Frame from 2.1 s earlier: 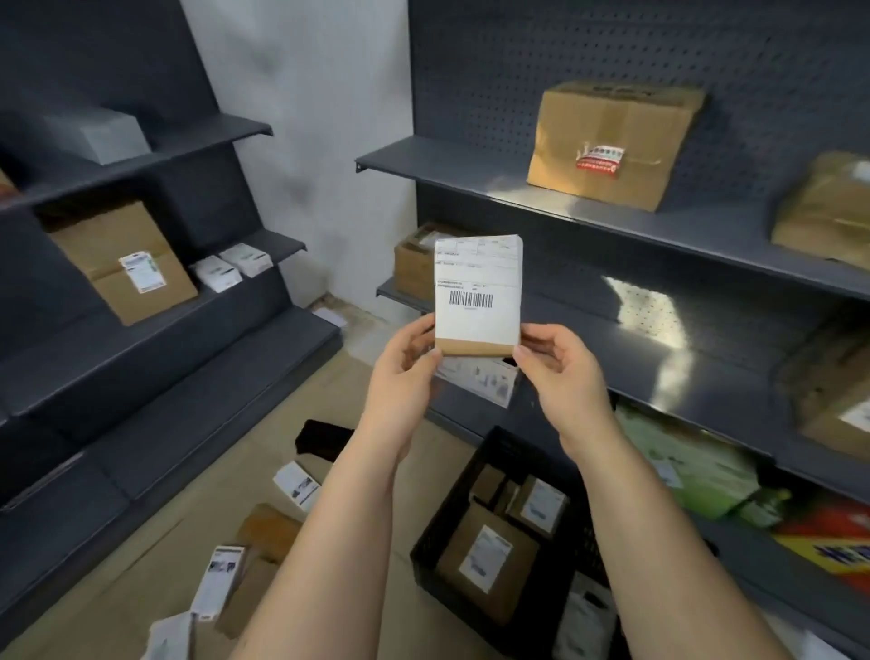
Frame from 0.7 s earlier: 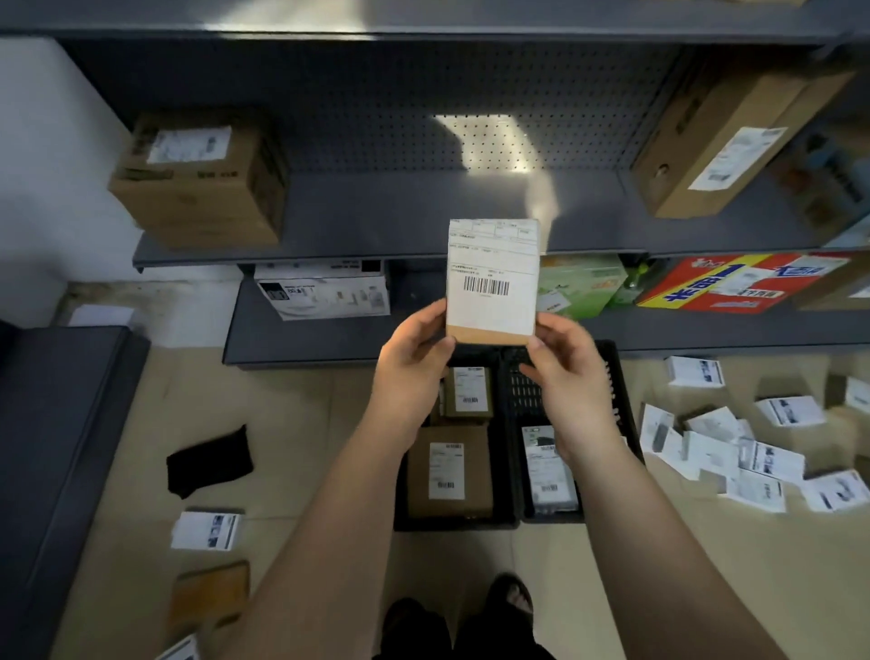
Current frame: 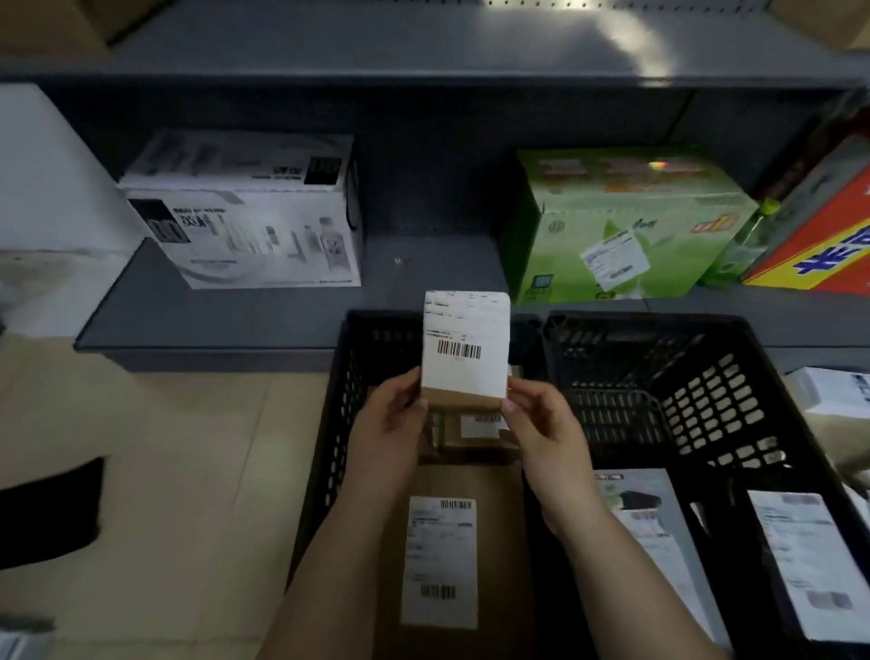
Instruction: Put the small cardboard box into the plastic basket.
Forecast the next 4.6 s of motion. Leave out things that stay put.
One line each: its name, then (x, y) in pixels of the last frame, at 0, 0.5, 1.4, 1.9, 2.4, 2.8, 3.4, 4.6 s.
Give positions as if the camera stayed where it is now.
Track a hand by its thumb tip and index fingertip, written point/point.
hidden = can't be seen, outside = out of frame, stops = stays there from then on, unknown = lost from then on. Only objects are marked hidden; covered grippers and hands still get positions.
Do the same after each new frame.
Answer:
small cardboard box with white label: (465, 348) (459, 375) (506, 400) (511, 387) (518, 363) (518, 363) (518, 363) hidden
left hand: (421, 400)/(423, 366) (426, 420)/(426, 386) (471, 466)/(477, 410) (483, 433)/(480, 399) (459, 382)/(465, 360) (586, 140)/(578, 114) unknown
right hand: (504, 402)/(501, 382) (493, 414)/(488, 402) (518, 449)/(525, 417) (524, 428)/(530, 410) (536, 370)/(527, 361) (793, 125)/(748, 80) unknown

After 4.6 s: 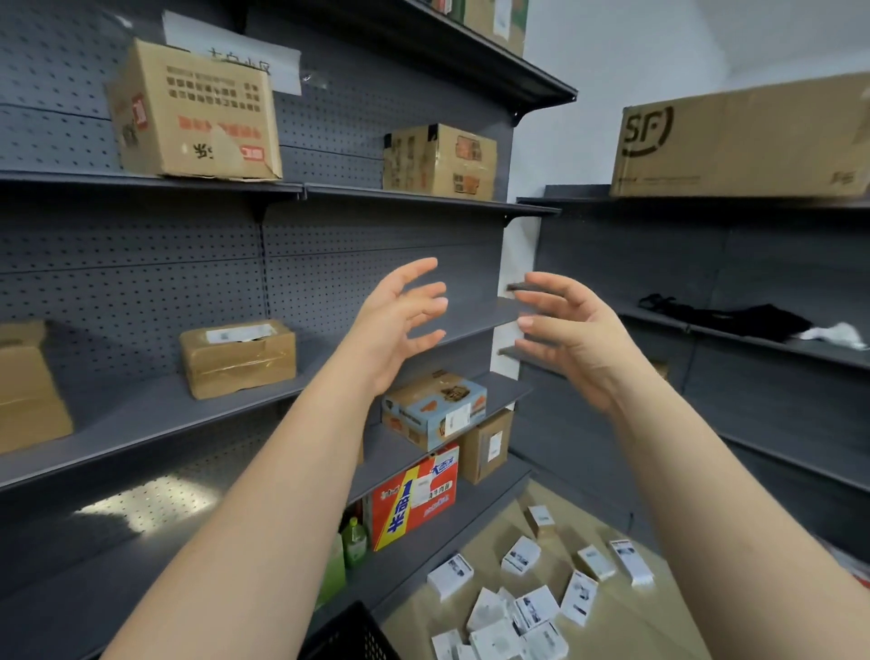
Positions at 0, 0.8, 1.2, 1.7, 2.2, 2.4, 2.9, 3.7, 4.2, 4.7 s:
left hand: (446, 303)/(438, 261) (618, 345)/(616, 317) (618, 310)/(617, 288) (634, 299)/(631, 283) (678, 284)/(673, 269) (686, 289)/(679, 275) (655, 306)/(646, 293) (574, 333)/(571, 322) (548, 406)/(542, 403) (536, 459)/(532, 456)
right hand: (517, 327)/(522, 281) (687, 376)/(688, 346) (656, 324)/(659, 300) (655, 312)/(662, 291) (715, 295)/(715, 276) (733, 300)/(728, 281) (688, 320)/(689, 305) (605, 339)/(604, 329) (566, 415)/(563, 405) (543, 463)/(540, 455)

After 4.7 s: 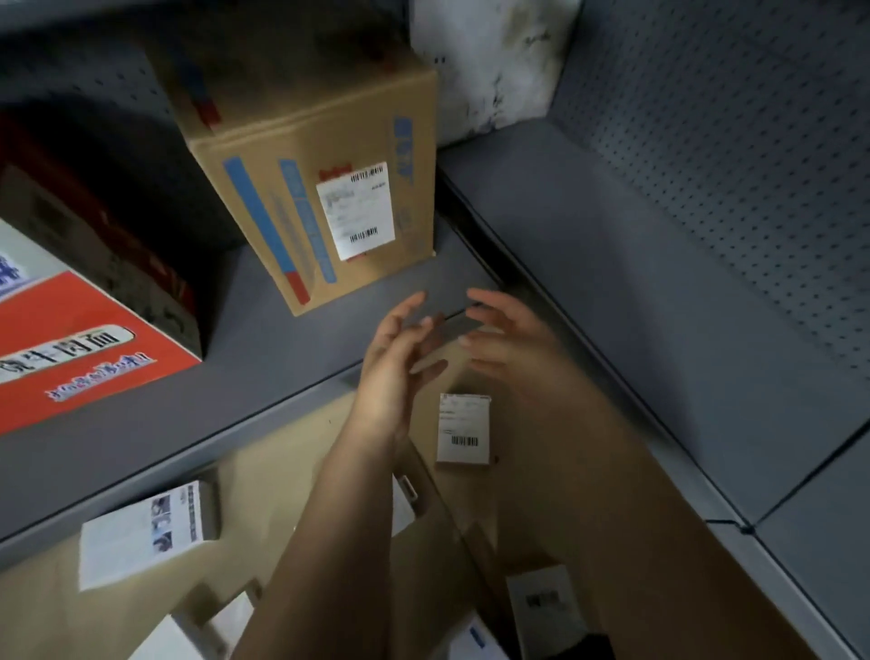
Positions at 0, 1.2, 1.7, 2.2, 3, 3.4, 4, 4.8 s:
small cardboard box with white label: (464, 430) (469, 429) (487, 326) (459, 318) hidden hidden hidden hidden
left hand: (432, 320)/(430, 294) (446, 426)/(455, 436) (463, 359)/(460, 336) (416, 370)/(414, 343) unknown
right hand: (459, 342)/(466, 296) (497, 445)/(491, 443) (514, 356)/(518, 348) (500, 364)/(501, 344) unknown

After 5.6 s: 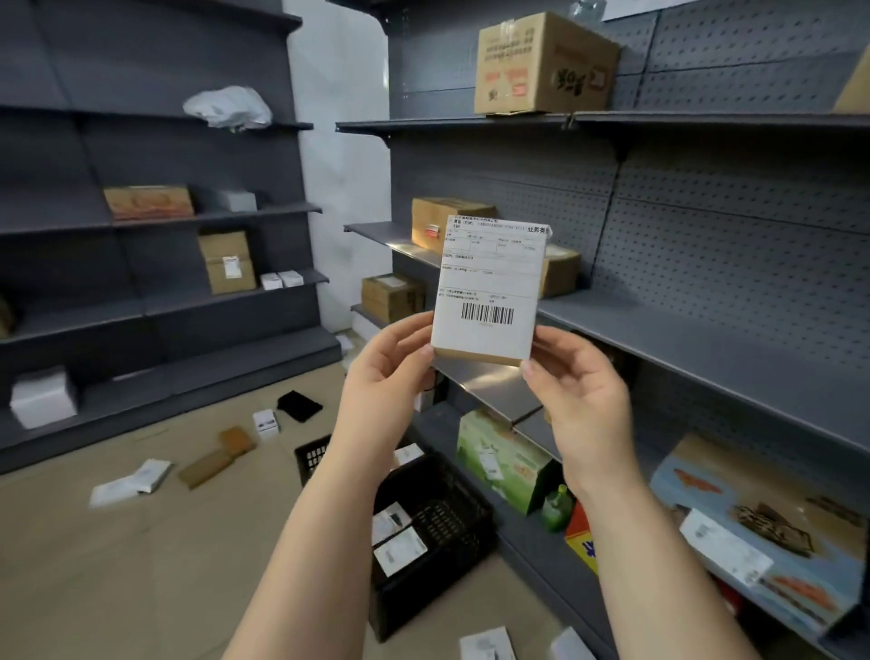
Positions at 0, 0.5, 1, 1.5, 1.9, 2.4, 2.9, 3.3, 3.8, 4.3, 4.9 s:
small cardboard box with white label: (489, 290) (329, 292) (297, 265) (307, 190) (321, 204) (313, 229) (355, 269) (373, 264) (380, 291) (386, 373) (396, 418)
left hand: (429, 347)/(440, 317) (271, 330)/(277, 307) (249, 292)/(255, 274) (275, 214)/(279, 199) (291, 222)/(294, 208) (284, 241)/(288, 230) (328, 278)/(333, 268) (347, 271)/(352, 262) (353, 295)/(359, 287) (366, 374)/(370, 368) (377, 417)/(382, 413)
right hand: (522, 366)/(534, 330) (344, 350)/(348, 319) (310, 307)/(315, 286) (324, 220)/(326, 203) (333, 229)/(333, 211) (310, 247)/(312, 232) (348, 281)/(350, 268) (368, 276)/(371, 266) (367, 300)/(373, 292) (377, 387)/(383, 377) (388, 435)/(392, 425)

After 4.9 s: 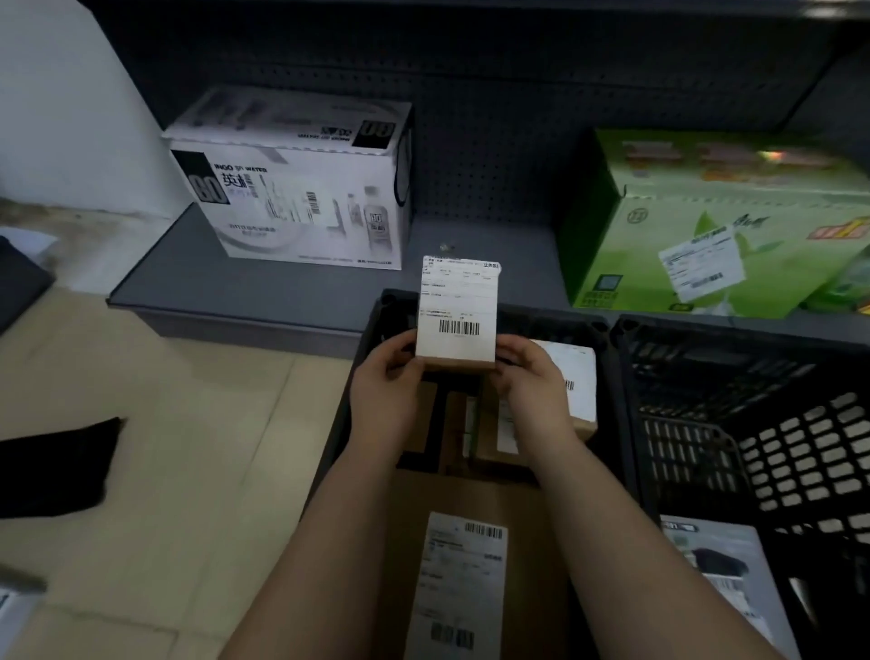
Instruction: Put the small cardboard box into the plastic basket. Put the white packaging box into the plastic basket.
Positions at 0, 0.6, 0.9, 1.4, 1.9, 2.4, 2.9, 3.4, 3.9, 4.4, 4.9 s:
small cardboard box with white label: (458, 313) (437, 374) (445, 387) (449, 383) (441, 379) (441, 379) (441, 379) (441, 379) (441, 379) hidden hidden
left hand: (417, 355)/(419, 327) (411, 413)/(408, 394) (407, 435)/(413, 409) (407, 399)/(427, 398) (389, 378)/(410, 380) (398, 353)/(423, 354) (414, 265)/(426, 243) unknown
right hand: (501, 379)/(489, 341) (484, 419)/(471, 390) (484, 438)/(472, 405) (474, 434)/(475, 403) (476, 409)/(474, 401) (475, 375)/(470, 362) (540, 280)/(529, 243) unknown

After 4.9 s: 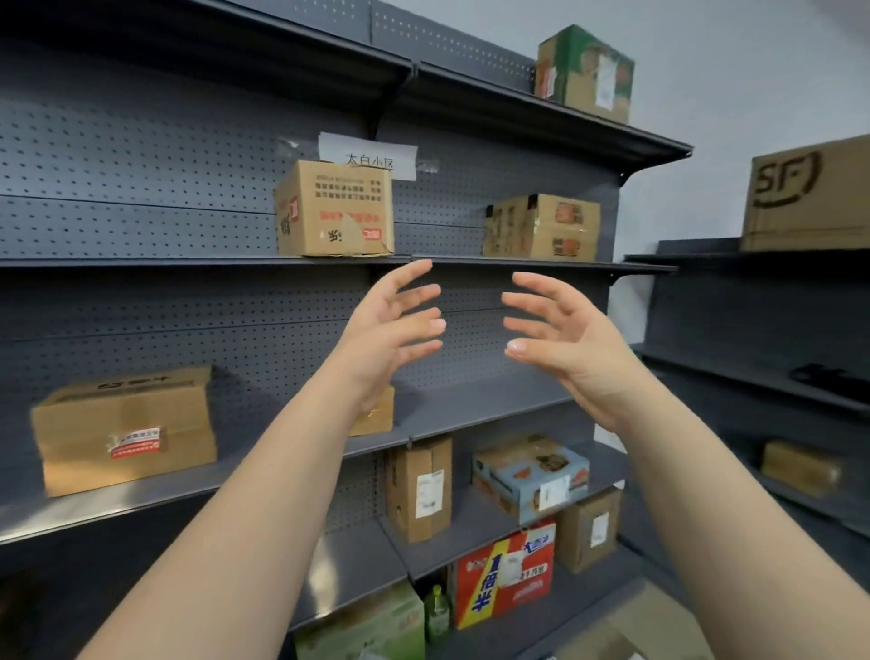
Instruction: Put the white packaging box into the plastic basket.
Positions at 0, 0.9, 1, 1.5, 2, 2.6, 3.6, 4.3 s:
left hand: (445, 326)/(434, 264) (809, 354)/(796, 308) (809, 355)/(799, 313) (738, 346)/(735, 316) (696, 383)/(694, 360) (701, 413)/(682, 393) (636, 592)/(626, 575) outside
right hand: (501, 357)/(511, 282) outside outside (789, 365)/(797, 327) (727, 401)/(739, 378) (728, 420)/(724, 400) (655, 597)/(651, 574) outside

